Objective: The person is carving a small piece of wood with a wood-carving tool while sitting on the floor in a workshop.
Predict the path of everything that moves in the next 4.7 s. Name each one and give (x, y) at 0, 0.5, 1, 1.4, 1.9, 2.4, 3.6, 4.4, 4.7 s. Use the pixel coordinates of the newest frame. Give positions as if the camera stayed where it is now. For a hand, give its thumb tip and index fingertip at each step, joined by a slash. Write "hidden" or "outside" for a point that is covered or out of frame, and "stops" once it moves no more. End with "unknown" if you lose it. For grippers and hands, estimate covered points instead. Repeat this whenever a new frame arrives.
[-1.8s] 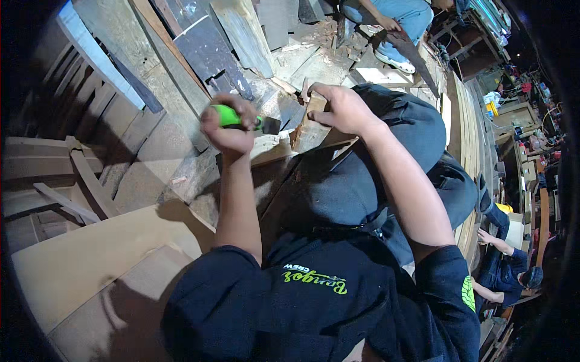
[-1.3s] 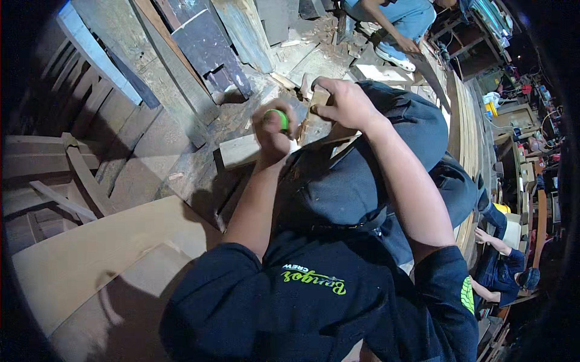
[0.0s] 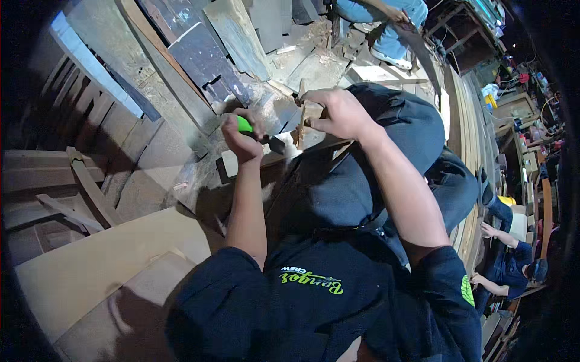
green-handled chisel: (256, 133) (248, 130) (244, 123) (248, 123) (264, 126) (280, 130) (250, 118) (283, 114) (298, 109)
small carved wooden block: (308, 121) (289, 132) (293, 128) (297, 127) (299, 125) (311, 122) (316, 122) (318, 121) (326, 116)
left hand: (227, 115)/(251, 119) (225, 109)/(246, 116) (209, 114)/(244, 113) (231, 116)/(261, 113) (246, 117)/(270, 119) (265, 117)/(286, 122) (222, 109)/(254, 106) (267, 94)/(288, 102) (297, 99)/(310, 106)
right hand: (314, 121)/(308, 98) (294, 123)/(288, 99) (296, 118)/(292, 93) (298, 117)/(294, 91) (305, 115)/(299, 91) (310, 116)/(308, 94) (325, 117)/(321, 98) (324, 105)/(322, 90) (323, 104)/(321, 93)

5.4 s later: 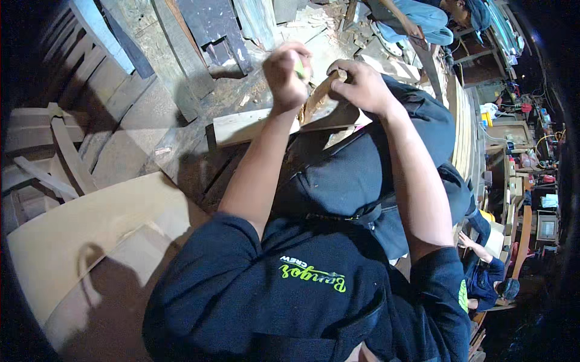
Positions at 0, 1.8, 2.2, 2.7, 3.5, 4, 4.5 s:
green-handled chisel: (301, 72) (481, 273) (495, 224) (476, 204) (478, 195) (475, 193) (508, 182)
small carved wooden block: (324, 100) (337, 102) stops
left hand: (285, 52)/(305, 52) (466, 212)/(484, 166) (412, 193)/(431, 152) (371, 138)/(373, 112) (328, 153)/(328, 156) (320, 148)/(318, 152) (359, 93)/(349, 69)
right hand: (336, 85)/(337, 71) (482, 259)/(492, 256) (498, 222)/(504, 218) (480, 192)/(484, 190) (482, 193)/(485, 190) (478, 192)/(481, 192) (520, 184)/(514, 183)

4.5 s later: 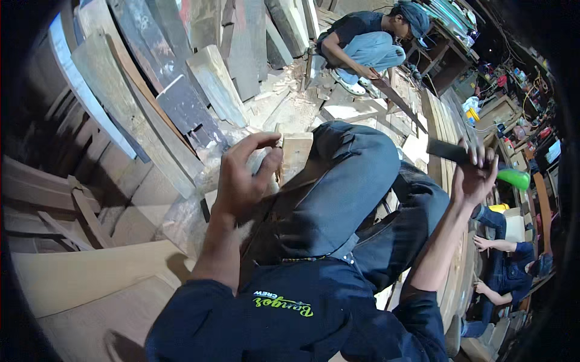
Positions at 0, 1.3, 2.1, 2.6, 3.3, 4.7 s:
green-handled chisel: (478, 164) (219, 161) (218, 142) (217, 147) (214, 149) (202, 143)
small carved wooden block: (295, 156) (269, 170) (261, 172) (262, 172) stops
left hand: (279, 152)/(273, 134) (206, 143)/(221, 154) (206, 130)/(228, 137) (193, 136)/(223, 137) (191, 144)/(224, 143) (158, 127)/(195, 124)
right hand: (493, 158)/(486, 161) (284, 158)/(277, 141) (272, 160)/(269, 143) (271, 160)/(269, 143) (274, 158)/(272, 141) (279, 157)/(272, 145)

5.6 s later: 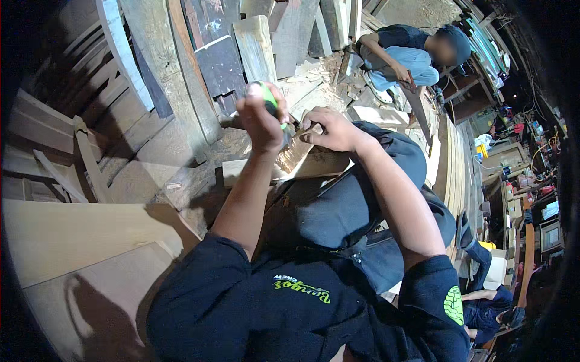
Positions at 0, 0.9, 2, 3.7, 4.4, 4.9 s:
green-handled chisel: (276, 115) (282, 112) (245, 112) (293, 115) (276, 86) (295, 95)
small carved wooden block: (297, 151) (301, 146) (302, 150) (307, 147) (306, 142) (309, 135)
left hand: (247, 87)/(275, 96) (248, 86)/(278, 96) (167, 94)/(237, 90) (283, 102)/(284, 108) (191, 41)/(253, 49) (242, 43)/(282, 65)
right hand: (310, 138)/(309, 127) (309, 129)/(308, 114) (305, 120)/(310, 117) (304, 120)/(307, 107) (298, 108)/(299, 111) (302, 108)/(298, 104)

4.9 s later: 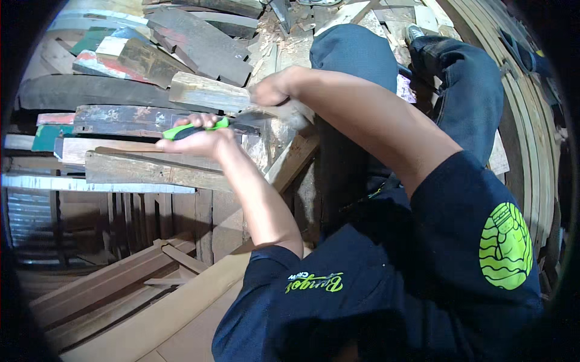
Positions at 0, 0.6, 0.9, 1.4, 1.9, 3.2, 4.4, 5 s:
green-handled chisel: (217, 124) (208, 139) (215, 127) (201, 146) (220, 132) (239, 169) hidden (255, 141)
small carved wooden block: (285, 112) (282, 116) (278, 117) (279, 113) (277, 117) (287, 131) (293, 137) (291, 136)
left hand: (155, 151)/(186, 125) (146, 174)/(172, 142) (153, 153)/(181, 126) (145, 185)/(167, 153) (162, 164)/(187, 136) (217, 160)/(221, 165) (223, 146)/(241, 147) (245, 133)/(259, 138)
right hand: (252, 107)/(254, 103) (251, 106)/(257, 102) (247, 106)/(251, 101) (246, 103)/(252, 100) (244, 109)/(250, 106) (280, 114)/(270, 105) (281, 117)/(286, 107) (270, 112)/(275, 103)

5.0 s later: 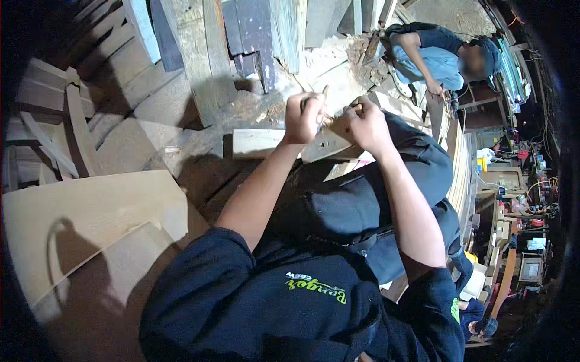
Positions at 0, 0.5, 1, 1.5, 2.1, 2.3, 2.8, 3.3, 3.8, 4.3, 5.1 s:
green-handled chisel: (314, 110) (320, 110) (323, 113) (307, 111) (290, 109) (287, 111) (288, 107) (290, 115) (316, 101) (319, 105) (315, 116)
left hand: (318, 97)/(320, 114) (322, 88)/(323, 110) (328, 102)/(328, 120) (320, 103)/(321, 121) (282, 89)/(289, 108) (280, 89)/(286, 107) (282, 82)/(288, 103) (281, 89)/(291, 107) (316, 76)/(320, 97) (327, 95)/(325, 114) (314, 96)/(314, 116)
right hand: (346, 110)/(351, 109) (350, 111)/(355, 109) (350, 104)/(357, 100) (348, 107)/(355, 104) (355, 121)/(360, 115) (352, 113)/(361, 110) (350, 125)/(360, 111) (349, 132)/(361, 121) (348, 123)/(353, 119) (342, 123)/(344, 118) (342, 121)/(347, 116)

